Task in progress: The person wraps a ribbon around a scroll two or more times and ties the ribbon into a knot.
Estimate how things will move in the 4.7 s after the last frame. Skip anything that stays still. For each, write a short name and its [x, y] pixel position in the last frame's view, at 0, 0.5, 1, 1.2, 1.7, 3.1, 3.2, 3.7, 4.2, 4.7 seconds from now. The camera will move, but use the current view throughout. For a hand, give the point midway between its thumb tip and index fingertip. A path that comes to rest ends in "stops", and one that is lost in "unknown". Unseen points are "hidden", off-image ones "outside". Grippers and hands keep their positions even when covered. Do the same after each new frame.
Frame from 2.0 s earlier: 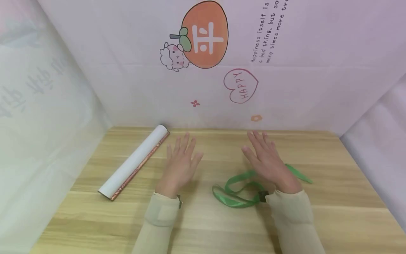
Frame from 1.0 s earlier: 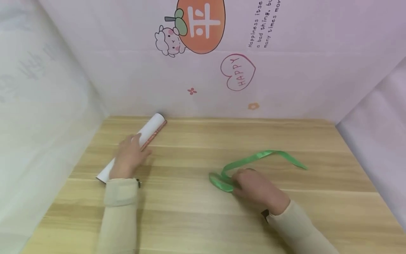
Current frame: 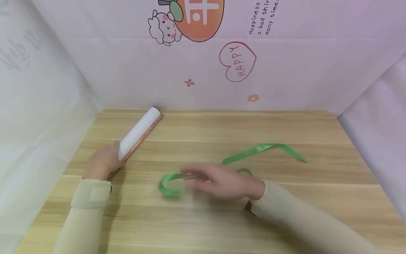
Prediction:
rolled white paper scroll with red edge: [132, 143] [130, 142] [132, 141] [134, 141] [134, 141] [231, 176] [233, 184] [231, 187] [231, 175] [229, 171]
green satin ribbon: [230, 160] [239, 175] [248, 177] [244, 163] [239, 170] [237, 160] stops
left hand: [124, 158] [124, 155] [125, 156] [126, 156] [126, 158] [212, 153] [217, 156] [233, 157] [232, 147] [229, 141]
right hand: [194, 178] [247, 156] [253, 162] [234, 193] [199, 184] [274, 152] [275, 152] [268, 154] [259, 154] [258, 154]

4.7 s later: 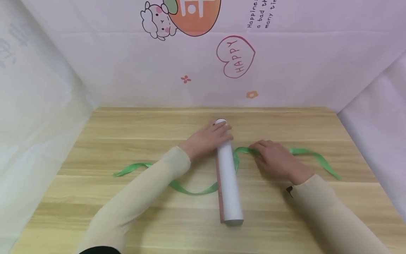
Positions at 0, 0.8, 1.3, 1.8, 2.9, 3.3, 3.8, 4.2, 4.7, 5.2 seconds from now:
green satin ribbon: [237, 162] [236, 164] [240, 168] [239, 171] [242, 164] [244, 163] [244, 163] [243, 162] [243, 148] [227, 149]
left hand: [227, 140] [204, 181] [190, 161] [183, 171] [209, 130] [212, 121] [233, 104] [261, 130] [232, 121] [204, 106]
right hand: [257, 153] [249, 159] [256, 163] [265, 174] [259, 141] [267, 130] [272, 133] [274, 132] [260, 124] [216, 119]

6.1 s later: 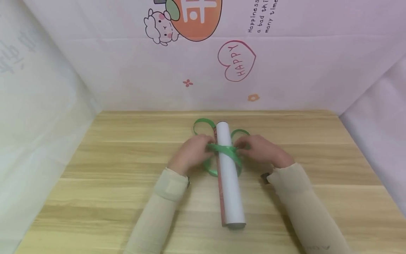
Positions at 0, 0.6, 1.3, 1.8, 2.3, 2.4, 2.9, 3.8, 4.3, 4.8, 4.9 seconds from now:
left hand: [218, 149] [221, 150] [215, 147] [213, 150] [218, 152] [220, 153] [216, 157] [224, 144] [226, 149] [230, 152] [230, 153]

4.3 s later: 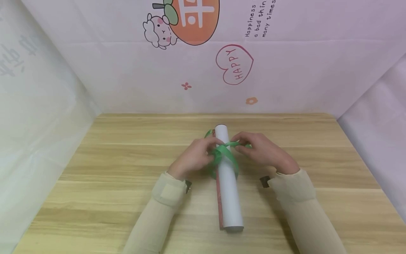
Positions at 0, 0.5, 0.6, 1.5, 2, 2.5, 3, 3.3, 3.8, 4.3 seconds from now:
left hand: [223, 152] [227, 155] [227, 155] [224, 160] [225, 163] [221, 149] [207, 124] [195, 117] [208, 149] [206, 168]
right hand: [238, 146] [238, 146] [238, 146] [239, 146] [239, 146] [238, 147] [238, 147] [239, 146] [242, 148] [235, 154]

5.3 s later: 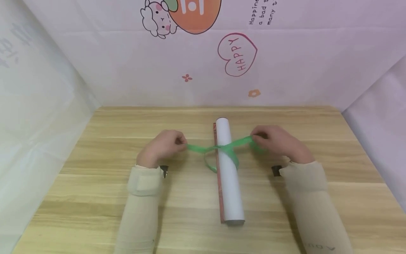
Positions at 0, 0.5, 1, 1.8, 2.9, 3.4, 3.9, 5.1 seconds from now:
left hand: [189, 147] [199, 150] [207, 164] [207, 152] [206, 150] [206, 150] [205, 150] [209, 157]
right hand: [256, 139] [255, 137] [236, 145] [237, 150] [243, 159] [240, 163] [248, 153] [254, 144]

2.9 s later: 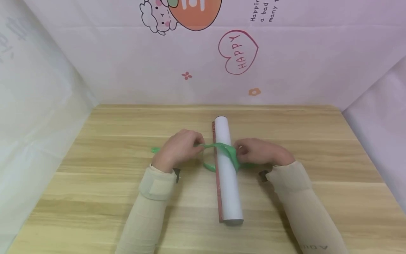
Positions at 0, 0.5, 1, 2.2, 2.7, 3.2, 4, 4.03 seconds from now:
left hand: [206, 149] [206, 149] [205, 149] [209, 156] [202, 153] [187, 153] [176, 156] [176, 156]
right hand: [243, 158] [240, 162] [248, 152] [254, 143] [257, 143] [264, 144] [272, 149] [272, 149]

